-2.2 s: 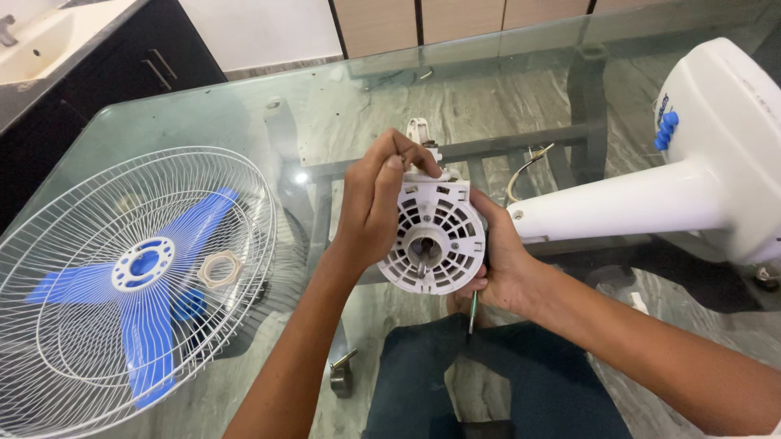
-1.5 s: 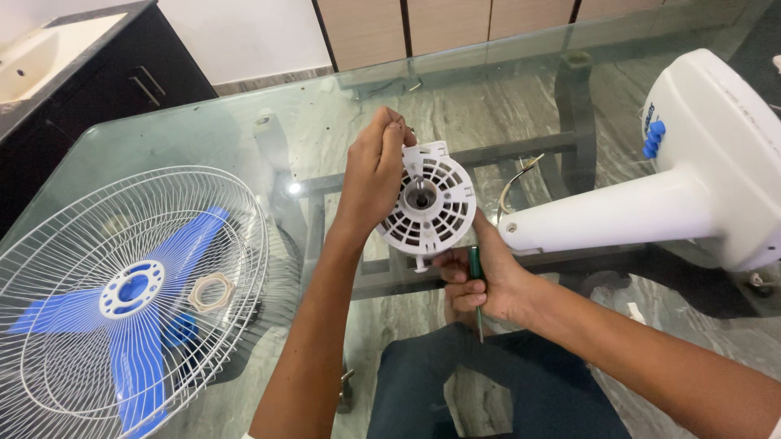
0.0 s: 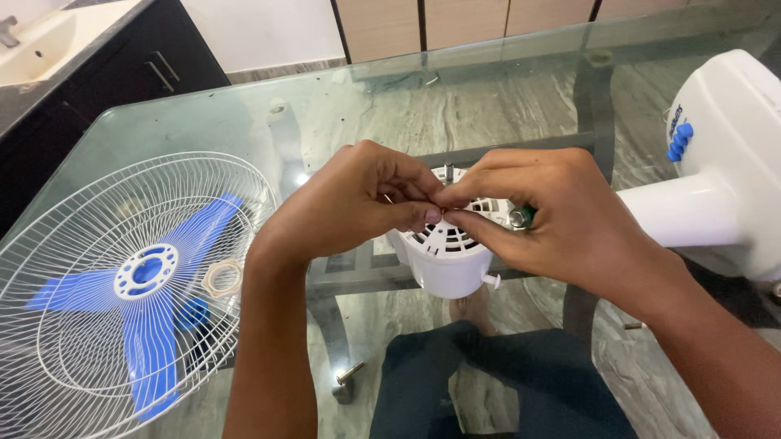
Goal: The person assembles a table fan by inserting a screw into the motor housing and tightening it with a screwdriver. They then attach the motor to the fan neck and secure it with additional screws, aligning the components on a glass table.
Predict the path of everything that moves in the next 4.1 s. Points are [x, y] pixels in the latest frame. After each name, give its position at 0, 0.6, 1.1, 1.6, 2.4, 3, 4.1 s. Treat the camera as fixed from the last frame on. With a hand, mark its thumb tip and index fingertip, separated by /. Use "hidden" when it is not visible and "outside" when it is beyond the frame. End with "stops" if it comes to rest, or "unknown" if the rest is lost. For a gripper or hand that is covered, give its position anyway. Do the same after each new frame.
green screwdriver: [521, 217] [479, 211] [464, 229] [478, 229] [496, 148] [472, 186] [448, 192]
small screw: [441, 212] [429, 206] [416, 210] [425, 212] [439, 231] stops
left hand: [436, 224]/[445, 205] [415, 213]/[424, 199] [405, 212]/[411, 193] [411, 216]/[419, 197] [424, 232]/[423, 220] stops
right hand: [452, 223]/[440, 204] [451, 225]/[445, 214] [465, 238]/[432, 221] [464, 244]/[439, 233] [458, 164]/[445, 131] [456, 175]/[446, 149] [430, 184]/[425, 164]

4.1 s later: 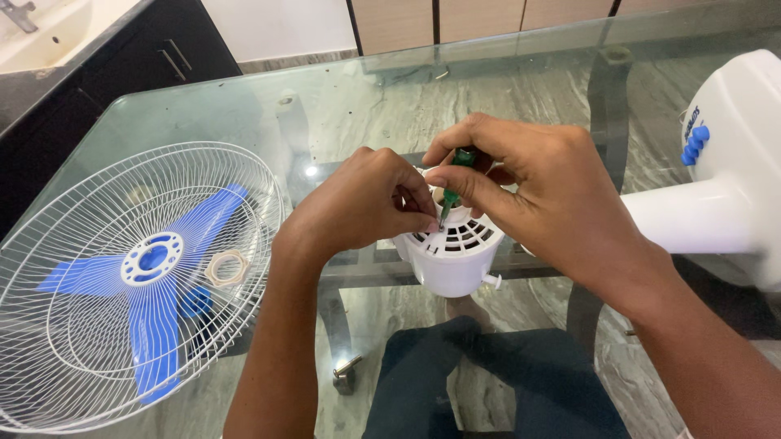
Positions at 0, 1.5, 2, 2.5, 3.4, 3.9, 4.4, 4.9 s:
green screwdriver: [453, 190] [436, 189] [436, 195] [428, 198] [452, 190] [442, 180] [443, 185] [447, 184]
left hand: [426, 230]/[429, 216] [424, 232]/[423, 216] [425, 233]/[428, 220] [426, 234]/[425, 217] [426, 232]/[427, 216] [438, 237]/[439, 193] [449, 210]/[457, 188] [454, 223]/[453, 192]
right hand: [435, 182]/[430, 161] [455, 177]/[417, 154] [432, 179]/[421, 152] [431, 185]/[405, 163] [432, 199]/[455, 163] [415, 199]/[435, 161] [432, 174]/[420, 135] [429, 181]/[452, 150]

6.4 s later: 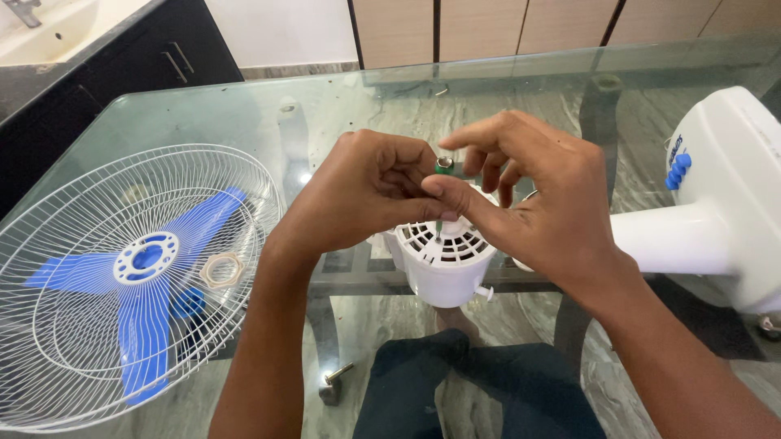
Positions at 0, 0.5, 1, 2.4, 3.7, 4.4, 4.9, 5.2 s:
green screwdriver: [443, 180] [444, 192] [455, 184] [446, 185] [450, 197] [456, 188] [454, 187] [443, 185]
left hand: [447, 210]/[439, 197] [447, 213]/[462, 187] [449, 218]/[439, 199] [461, 210]/[443, 193] [461, 218]/[463, 191] [455, 217]/[465, 193] [455, 215]/[466, 187] [448, 213]/[465, 174]
right hand: [428, 186]/[447, 144] [442, 173]/[433, 149] [431, 188]/[479, 188] [438, 179]/[467, 174] [445, 192]/[441, 170] [435, 195]/[450, 169] [432, 194]/[442, 160] [444, 188]/[429, 146]

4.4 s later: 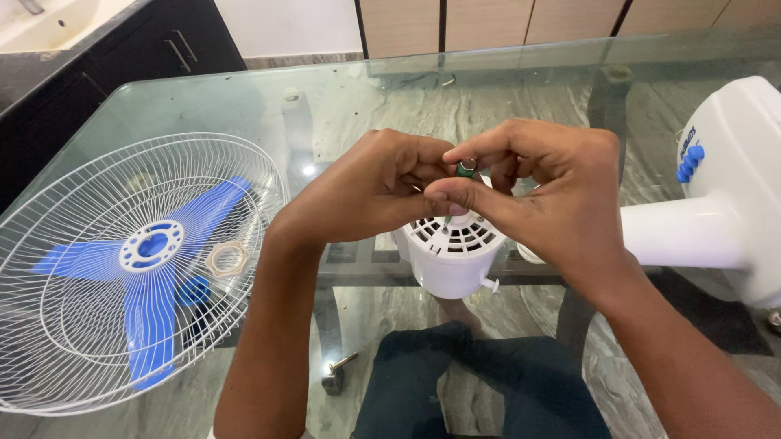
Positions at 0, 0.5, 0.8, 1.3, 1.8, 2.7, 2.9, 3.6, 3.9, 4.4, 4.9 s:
white fan motor housing: [451, 244] [451, 244] [451, 244] [451, 244] [451, 244] [451, 244] [451, 244] [451, 244] [451, 244] [458, 238] [448, 224]
green screwdriver: [463, 178] [460, 177] [449, 174] [453, 185] [453, 187] [459, 177] [451, 180] [462, 179] [481, 166] [590, 135] [584, 171]
left hand: [460, 207]/[471, 183] [461, 206]/[472, 177] [454, 203]/[471, 164] [457, 203]/[469, 164] [458, 205]/[474, 162] [456, 220]/[475, 174] [456, 212]/[461, 190] [462, 214]/[476, 178] [458, 196]/[465, 166] [405, 220]/[423, 179] [439, 274]/[393, 196]
right hand: [441, 185]/[457, 158] [438, 183]/[449, 149] [450, 177]/[436, 134] [450, 172]/[439, 139] [449, 171]/[443, 138] [447, 186]/[455, 152] [437, 188]/[436, 154] [438, 179]/[462, 163] [467, 156]/[485, 126] [525, 126]/[537, 115] [530, 213]/[536, 177]

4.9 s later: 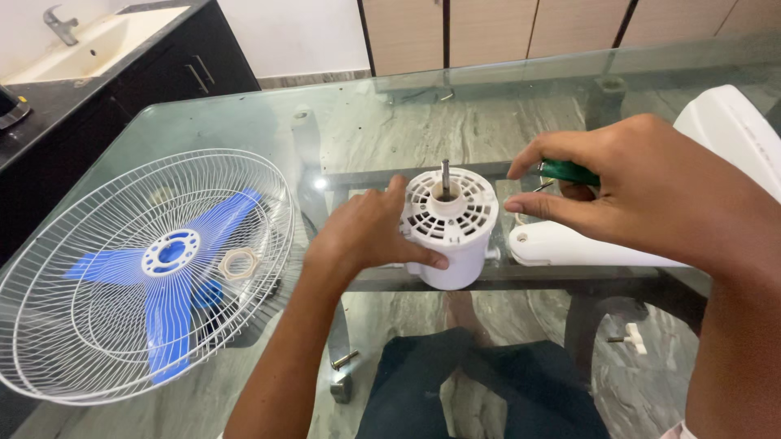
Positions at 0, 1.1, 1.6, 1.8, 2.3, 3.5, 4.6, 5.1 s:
white fan motor housing: [448, 227] [423, 210] [399, 197] stops
green screwdriver: [571, 173] [476, 201] [484, 192] [485, 211] [467, 239] [397, 360] [579, 275] [595, 274]
white fan base with neck and blue buttons: [732, 189] [732, 189] [732, 189] [732, 189] [732, 189] [732, 189] [732, 189] [708, 231]
long metal bolt: [345, 360] hidden hidden hidden hidden [359, 378] [562, 245] [573, 236]
left hand: [440, 275]/[397, 202] [445, 287]/[380, 217] [430, 272]/[373, 219] [431, 270]/[372, 219] [429, 271]/[375, 218] [377, 245]/[373, 245] [526, 262]/[519, 242] [543, 261]/[518, 242]
right hand: [521, 214]/[528, 180] [452, 227]/[443, 191] [472, 209]/[455, 152] [460, 234]/[447, 186] [431, 239]/[448, 229] [387, 362]/[384, 347] [557, 245]/[563, 231] [565, 241]/[579, 231]

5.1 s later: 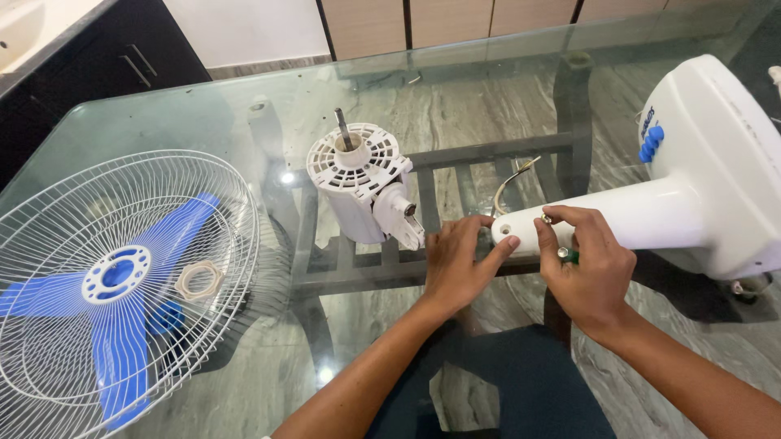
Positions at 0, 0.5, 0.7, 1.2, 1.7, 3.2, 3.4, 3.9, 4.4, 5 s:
white fan motor housing: [360, 184] [360, 184] [360, 184] [360, 184] [360, 184] [345, 179] [333, 200] [332, 209] stops
green screwdriver: [569, 255] [575, 248] [572, 252] [568, 249] [564, 218] [550, 177] [553, 176] [529, 190] [529, 192] [514, 203]
white fan base with neck and blue buttons: [682, 205] [633, 183] [633, 175] [622, 169] [620, 167] [623, 157] [625, 155] [612, 164] [614, 166] [606, 180]
long metal bolt: [547, 219] [564, 209] [565, 215] hidden hidden hidden hidden hidden hidden hidden
left hand: [517, 245]/[491, 226] [473, 216]/[466, 200] [477, 217]/[467, 194] [476, 225]/[464, 196] [472, 226]/[461, 195] [422, 205]/[408, 179] [417, 209]/[396, 194] [406, 217]/[397, 188] [392, 222]/[396, 195] [393, 230]/[403, 197]
right hand: [537, 223]/[550, 212] [558, 213]/[562, 202] [558, 217]/[562, 204] [554, 226]/[558, 221] [542, 215]/[562, 185] [511, 221]/[530, 155] [517, 224]/[532, 161] [507, 229]/[518, 174] [506, 229]/[517, 176] [489, 235]/[503, 178]

